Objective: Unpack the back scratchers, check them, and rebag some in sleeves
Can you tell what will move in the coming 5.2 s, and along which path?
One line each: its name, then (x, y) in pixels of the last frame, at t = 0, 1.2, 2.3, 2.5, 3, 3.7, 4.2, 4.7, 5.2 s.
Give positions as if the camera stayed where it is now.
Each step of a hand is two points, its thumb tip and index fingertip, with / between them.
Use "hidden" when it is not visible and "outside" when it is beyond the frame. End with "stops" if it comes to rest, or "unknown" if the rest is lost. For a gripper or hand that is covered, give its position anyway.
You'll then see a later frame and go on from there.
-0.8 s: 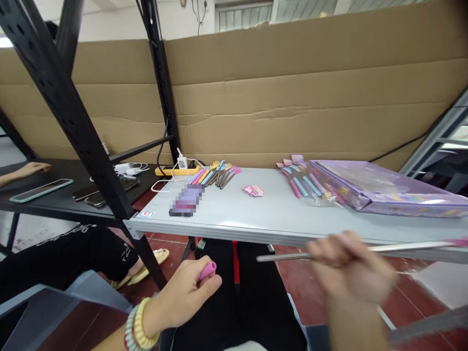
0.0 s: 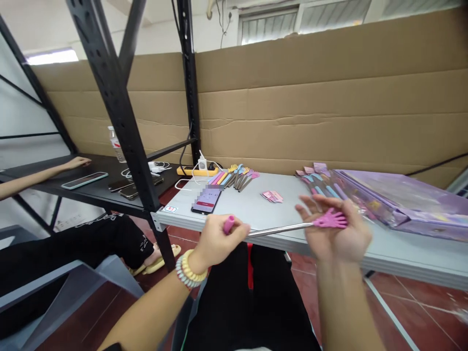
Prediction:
pink back scratcher with metal shaft: (300, 225) (245, 168) (250, 177) stops
pink handle grip: (229, 224) (232, 161) (267, 190) (261, 198) (262, 195) (280, 184) (286, 192) (286, 184) (274, 182)
left hand: (247, 224)/(239, 240) (235, 165)/(237, 164) (251, 177)/(250, 178) (253, 181)/(253, 182) (256, 178)/(257, 184) (265, 190)/(262, 192) (257, 192)/(260, 192) (265, 186)/(265, 179) (262, 179)/(262, 182)
right hand: (349, 202)/(334, 205) (238, 173)/(240, 175) (264, 186)/(260, 180) (257, 192)/(254, 189) (256, 188)/(256, 185) (277, 190)/(274, 185) (278, 188)/(276, 191) (284, 183)/(284, 187) (286, 183)/(285, 190)

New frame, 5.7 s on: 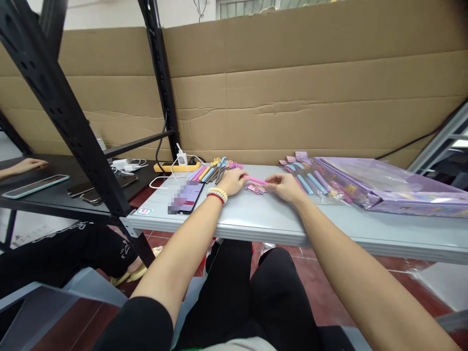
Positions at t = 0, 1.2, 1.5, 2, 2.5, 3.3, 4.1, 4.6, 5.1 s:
purple back scratcher with metal shaft: (314, 172) (314, 172) (314, 172) (314, 172) (318, 169) (252, 198) (258, 221) (246, 225) (312, 210)
purple handle grip: (322, 181) (322, 181) (322, 181) hidden hidden (258, 230) (253, 250) (252, 254) (324, 241)
clear plastic sleeve: (320, 178) (320, 178) (320, 178) (320, 178) (319, 171) (251, 189) (258, 206) (246, 213) (166, 188)
small pink-purple label card: (301, 156) (301, 156) (301, 156) (301, 156) (303, 154) (236, 155) (258, 158) (236, 149) (132, 162)
left hand: (247, 178)/(249, 179) (209, 165)/(207, 166) (207, 170)/(205, 168) (233, 174)/(233, 173) (239, 172)/(240, 172) (260, 195)/(259, 202) (259, 194)/(266, 194) (243, 167)/(247, 178) (151, 171)/(154, 175)
right hand: (263, 185)/(264, 182) (262, 178)/(262, 183) (281, 178)/(281, 176) (313, 180)/(322, 179) (316, 169)/(329, 176) (256, 237)/(261, 228) (261, 257)/(254, 254) (245, 264)/(242, 259) (321, 247)/(317, 261)

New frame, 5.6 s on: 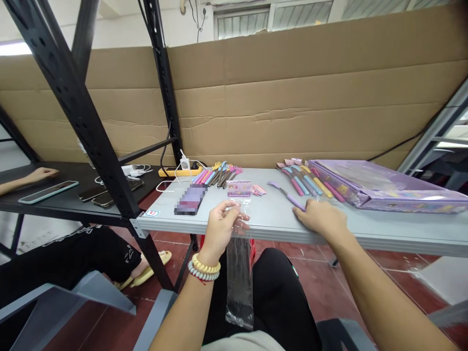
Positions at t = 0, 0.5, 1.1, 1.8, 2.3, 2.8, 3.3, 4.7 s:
purple back scratcher with metal shaft: (284, 193) (283, 191) (283, 191) (283, 191) (283, 191) (283, 191) (283, 191) (287, 208)
purple handle grip: (296, 204) (297, 202) (297, 202) (297, 202) (297, 202) (297, 202) (297, 202) (266, 225)
clear plastic sleeve: (239, 258) (234, 267) (236, 266) (223, 254) (250, 214) (422, 115) hidden hidden
small pink-purple label card: (239, 188) (263, 215) (264, 225) (258, 187) stops
left hand: (242, 205)/(239, 207) (264, 223)/(265, 219) (263, 228)/(261, 238) (249, 215)/(245, 218) (240, 164)/(238, 168) (230, 193)/(227, 194) (226, 203)/(226, 206) (263, 228)/(267, 230)
right hand: (297, 207)/(307, 210) (263, 215)/(260, 218) (276, 219)/(269, 221) (260, 183)/(263, 187) (253, 229)/(255, 214) (394, 135)/(415, 135) unknown

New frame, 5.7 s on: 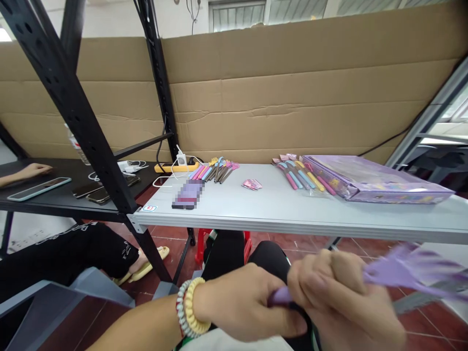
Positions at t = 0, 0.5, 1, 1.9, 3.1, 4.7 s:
purple back scratcher with metal shaft: (358, 277) (341, 217) (329, 177) (236, 160) (221, 169) hidden
purple handle grip: (279, 296) (198, 282) (212, 166) (207, 171) hidden hidden
left hand: (300, 323)/(267, 313) (214, 288)/(195, 289) (213, 172)/(215, 177) (232, 169)/(231, 174) (192, 185)/(192, 182) (212, 167)/(211, 166)

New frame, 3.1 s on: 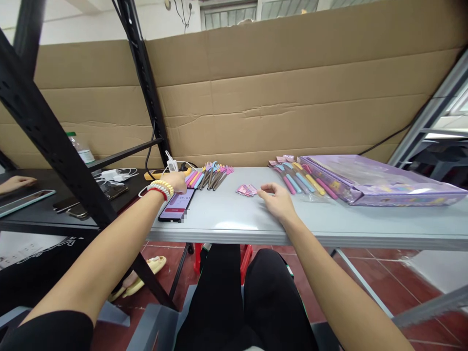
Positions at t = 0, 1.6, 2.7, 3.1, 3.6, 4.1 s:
yellow back scratcher with metal shaft: (304, 173) (304, 173) (304, 173) (303, 156) (245, 206) (254, 219)
yellow handle grip: (316, 185) (316, 185) hidden hidden (248, 236) (251, 248)
clear plastic sleeve with pink label: (312, 181) (312, 181) hidden (306, 164) (241, 190) (245, 188)
left hand: (181, 194)/(181, 191) (204, 173)/(203, 172) (234, 186)/(234, 187) (239, 182)/(239, 183) (254, 195)/(252, 195) (262, 187)/(257, 182)

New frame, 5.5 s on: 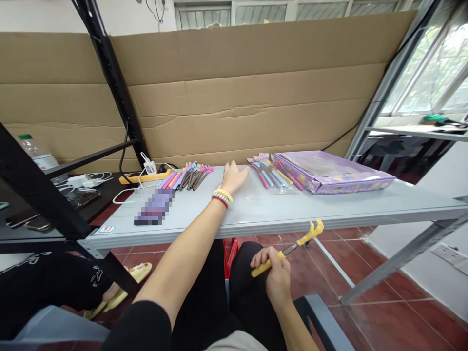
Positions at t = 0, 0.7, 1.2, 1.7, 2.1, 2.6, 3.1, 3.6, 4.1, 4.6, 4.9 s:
yellow back scratcher with metal shaft: (296, 245) (246, 232) (245, 225) (244, 214) (193, 167) (192, 173) stops
yellow handle grip: (267, 264) (244, 293) (214, 333) (190, 231) (175, 166) (172, 172) (168, 180) stops
clear plastic sleeve with pink label: (247, 182) (249, 184) (249, 184) (249, 184) (249, 184) (249, 184) (252, 188) (256, 190) (215, 246) (213, 275) (206, 283)
left hand: (248, 169)/(242, 166) (228, 247)/(230, 260) (215, 330)/outside (199, 229)/(201, 232) (177, 171)/(175, 172) (185, 173)/(183, 173) (207, 203)/(206, 197) (211, 210)/(209, 204) (216, 189)/(216, 190) (224, 217)/(224, 215) (220, 219)/(210, 203)
right hand: (271, 248)/(264, 265) (237, 225)/(249, 239) unknown

